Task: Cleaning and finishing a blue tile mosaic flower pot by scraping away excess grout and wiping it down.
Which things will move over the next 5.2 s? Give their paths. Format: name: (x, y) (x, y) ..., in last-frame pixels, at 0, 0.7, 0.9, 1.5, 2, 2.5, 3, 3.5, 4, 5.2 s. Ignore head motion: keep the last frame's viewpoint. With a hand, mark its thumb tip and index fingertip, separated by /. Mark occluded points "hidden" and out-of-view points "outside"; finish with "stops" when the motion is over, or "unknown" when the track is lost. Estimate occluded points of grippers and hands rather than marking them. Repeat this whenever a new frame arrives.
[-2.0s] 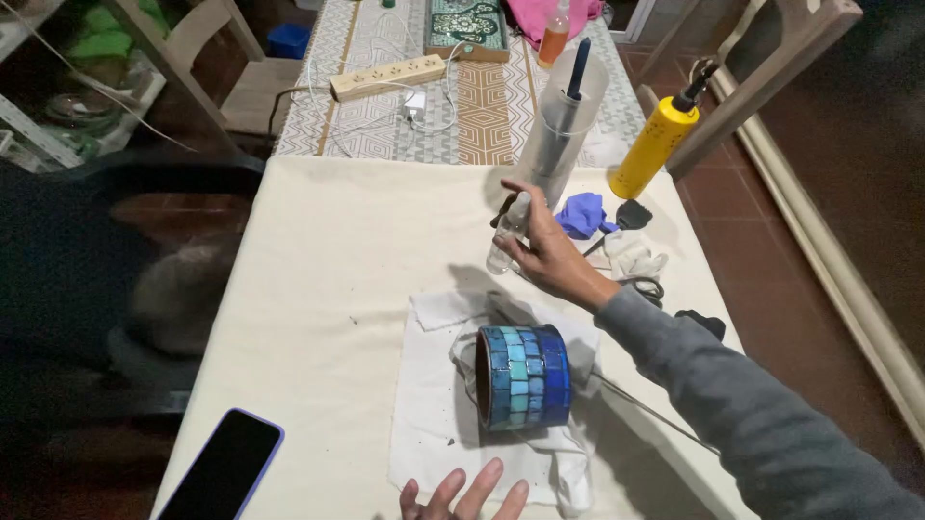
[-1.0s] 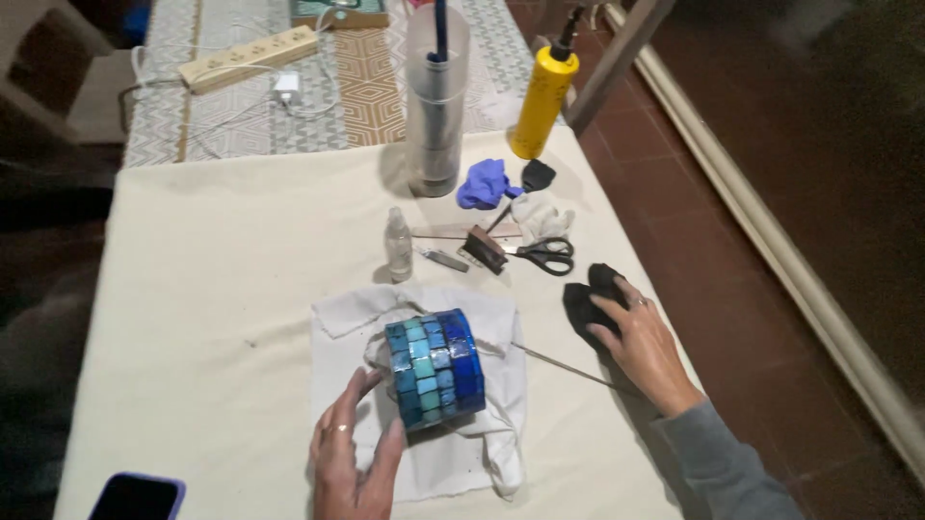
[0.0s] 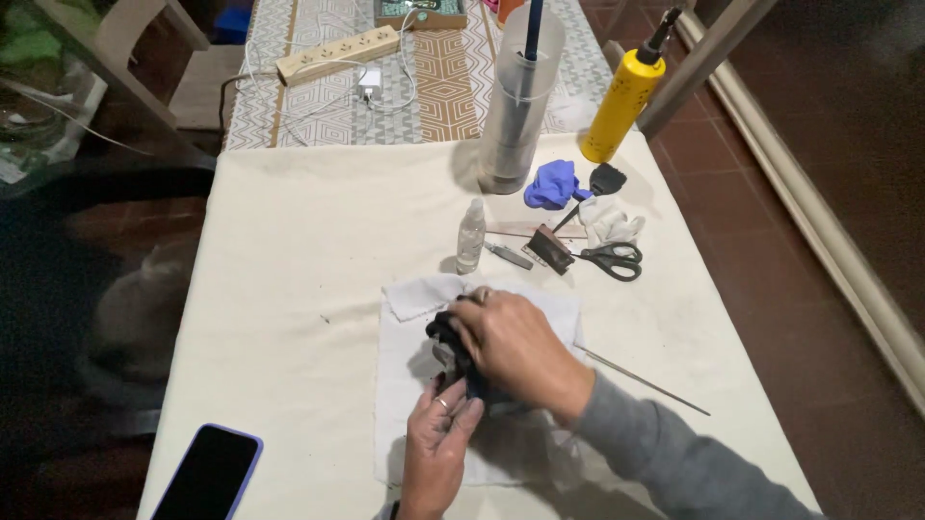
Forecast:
blue mosaic flower pot: (488, 368) (497, 370) (497, 357) (500, 365) (502, 356) (502, 358) (502, 360) (508, 359) (508, 361) (495, 356)
black wiping cloth: (462, 342) (467, 330) (467, 342) (511, 326) (531, 396) (476, 337) (544, 439) (607, 420) stops
thin wooden stick: (642, 380) (642, 380) (642, 380) (642, 380) (642, 380) (642, 380) (642, 380) (640, 387) (708, 391) (752, 355)
left hand: (476, 409)/(475, 386) (478, 410)/(483, 382) (473, 413)/(479, 382) (475, 415)/(474, 384) (472, 415)/(476, 382) (476, 416)/(480, 385) (471, 412)/(473, 382) (483, 386)/(473, 351) (499, 402)/(481, 364) (490, 398)/(476, 367)
right hand: (458, 322)/(460, 317) (459, 310)/(475, 316) (458, 337)/(454, 317) (504, 307)/(514, 319) (512, 441)/(502, 417) (476, 328)/(476, 306) (559, 463)/(549, 441) (677, 438)/(665, 395) (659, 413)/(674, 407) (736, 386)/(731, 390)

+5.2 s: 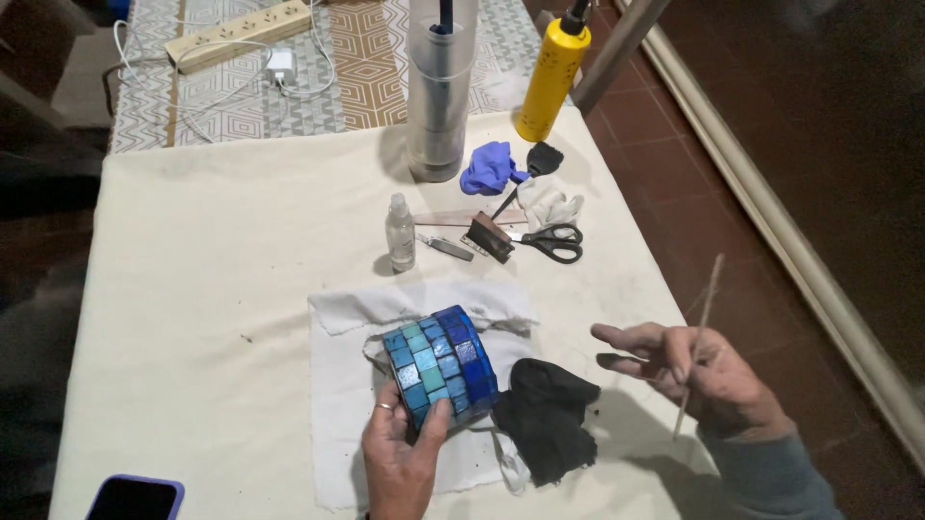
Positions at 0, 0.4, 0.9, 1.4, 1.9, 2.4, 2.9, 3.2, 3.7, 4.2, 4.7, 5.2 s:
blue mosaic flower pot: (439, 370) (455, 380) (469, 374) (469, 374) (469, 374) (469, 374) (469, 374) (469, 374) (469, 374) (469, 374) (478, 385) (460, 393)
thin wooden stick: (698, 347) (642, 328) (670, 296) (685, 315) (693, 304) (804, 313) (721, 331) (706, 381) (771, 342) (908, 387) (535, 453) (474, 450)
left hand: (441, 410)/(425, 377) (432, 407)/(367, 390) (568, 383)/(573, 370) (591, 412)/(599, 269) (534, 312)/(547, 323) (520, 282)/(545, 230) (578, 315)/(527, 185) (669, 356)/(618, 241) (518, 148)/(525, 143) (574, 226)/(565, 263) (456, 401)/(436, 377) (457, 445)/(456, 424)
right hand: (686, 375)/(682, 379) (604, 377)/(607, 385) (637, 310)/(618, 325) (680, 321)/(683, 361) (688, 306)/(669, 305) (796, 336)/(787, 324) (703, 356)/(683, 372) (701, 388)/(691, 414) (767, 354)/(743, 346) (854, 363)/(850, 371) (519, 445)/(536, 435) (468, 438)/(491, 457)

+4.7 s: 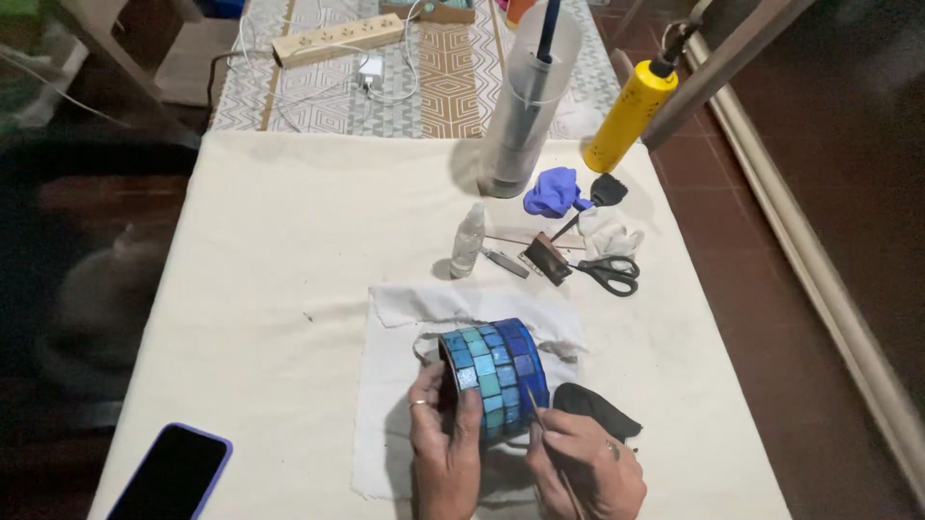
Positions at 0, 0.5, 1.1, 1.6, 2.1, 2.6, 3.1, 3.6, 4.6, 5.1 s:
blue mosaic flower pot: (493, 381) (470, 387) stops
thin wooden stick: (555, 456) (502, 452) (504, 449) (505, 449) (502, 459) (502, 450) (504, 451) (503, 455) (470, 485) (484, 489)
left hand: (471, 394)/(450, 367) (464, 438)/(463, 417) (464, 443)/(466, 423) (465, 444)/(466, 424) (463, 444)/(464, 422) (464, 446)/(463, 423) (463, 447)/(465, 424) (460, 442)/(461, 417) (436, 431)/(464, 423) (437, 431)/(467, 424)
right hand: (531, 447)/(551, 439) (480, 433)/(502, 454) (480, 423)/(496, 436) (474, 426)/(494, 440) (480, 435)/(498, 454) (478, 426)/(494, 441) (477, 414)/(495, 430) (487, 441)/(503, 460) (455, 454)/(471, 472) (453, 458)/(470, 466)

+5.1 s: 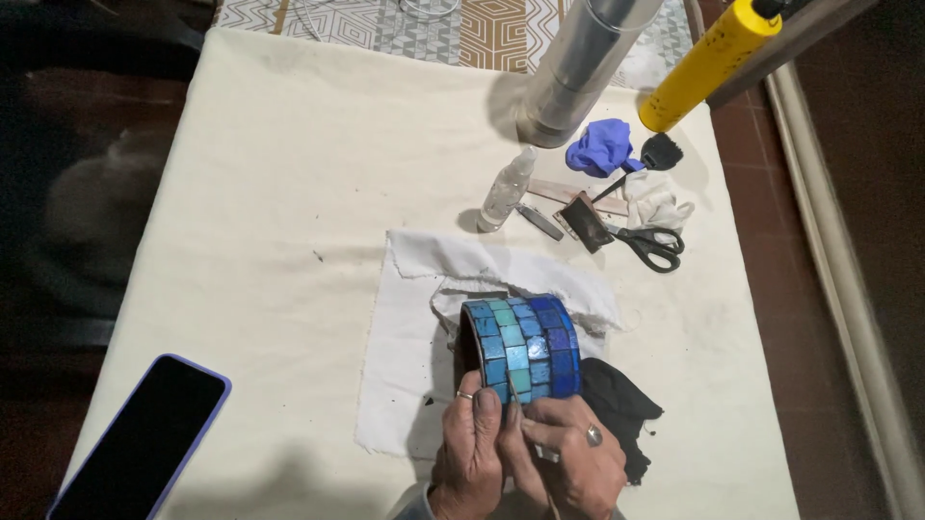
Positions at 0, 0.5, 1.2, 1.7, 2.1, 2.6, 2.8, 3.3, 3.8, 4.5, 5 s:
thin wooden stick: (536, 456) (537, 445) (530, 449) (542, 438) (544, 439) (543, 439) (557, 432) (528, 436) (529, 434) (527, 439) (530, 429)
left hand: (486, 392)/(514, 390) (490, 394)/(516, 389) (490, 398)/(511, 384) (491, 397)/(518, 390) (491, 402)/(505, 392) (492, 399)/(513, 403) (491, 403)/(509, 402) (494, 435)/(482, 402) (498, 435)/(484, 400) (526, 417)/(509, 400) (491, 434)/(481, 399)
right hand: (505, 421)/(524, 431) (506, 414)/(520, 419) (500, 422)/(515, 428) (511, 413)/(530, 425) (510, 415)/(525, 420) (510, 413)/(526, 424) (523, 403)/(541, 419) (494, 413)/(505, 416) (495, 406)/(502, 408) (487, 396)/(502, 425) (482, 399)/(502, 399)

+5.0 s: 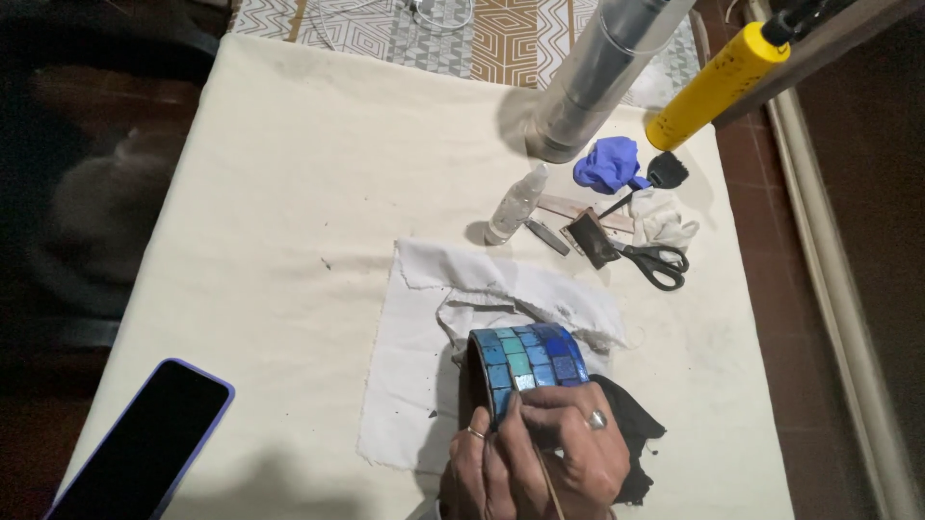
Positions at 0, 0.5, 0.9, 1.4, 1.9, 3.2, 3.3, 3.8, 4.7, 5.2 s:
thin wooden stick: (538, 451) (534, 448) (555, 459) (556, 463) (561, 459) (553, 474) (552, 474) (644, 460) (585, 457) (571, 453)
left hand: (494, 451)/(484, 415) (511, 434)/(502, 418) (499, 452)/(484, 418) (496, 453)/(482, 418) (496, 451)/(486, 419) (498, 449)/(483, 413) (499, 449)/(485, 409) (496, 411)/(522, 377) (528, 439)/(523, 404) (525, 446)/(529, 413)
right hand: (490, 418)/(510, 419) (498, 421)/(509, 423) (520, 431)/(541, 444) (520, 430)/(538, 444) (527, 424)/(544, 442) (516, 445)/(534, 456) (513, 454)/(533, 467) (623, 437)/(635, 443) (565, 449)/(577, 446) (544, 437)/(557, 436)

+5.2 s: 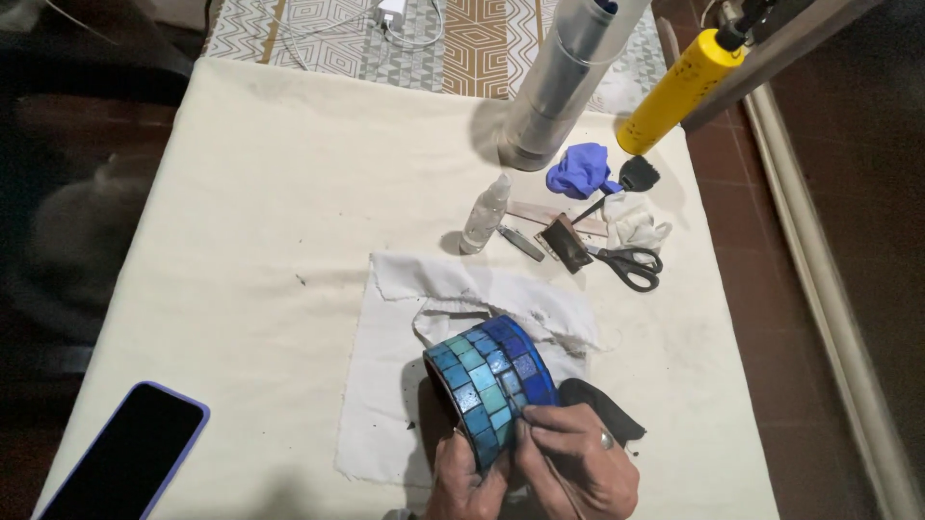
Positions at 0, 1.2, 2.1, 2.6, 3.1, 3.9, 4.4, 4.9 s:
thin wooden stick: (545, 456) (550, 483) (544, 472) (545, 474) (545, 473) (531, 482) (536, 476) (537, 476)
right hand: (519, 441)/(531, 440) (518, 456)/(536, 456) (521, 452)/(545, 469) (519, 459)/(543, 482) (520, 461)/(544, 481) (503, 473)/(536, 493) (509, 464)/(535, 464) (510, 470)/(528, 465)

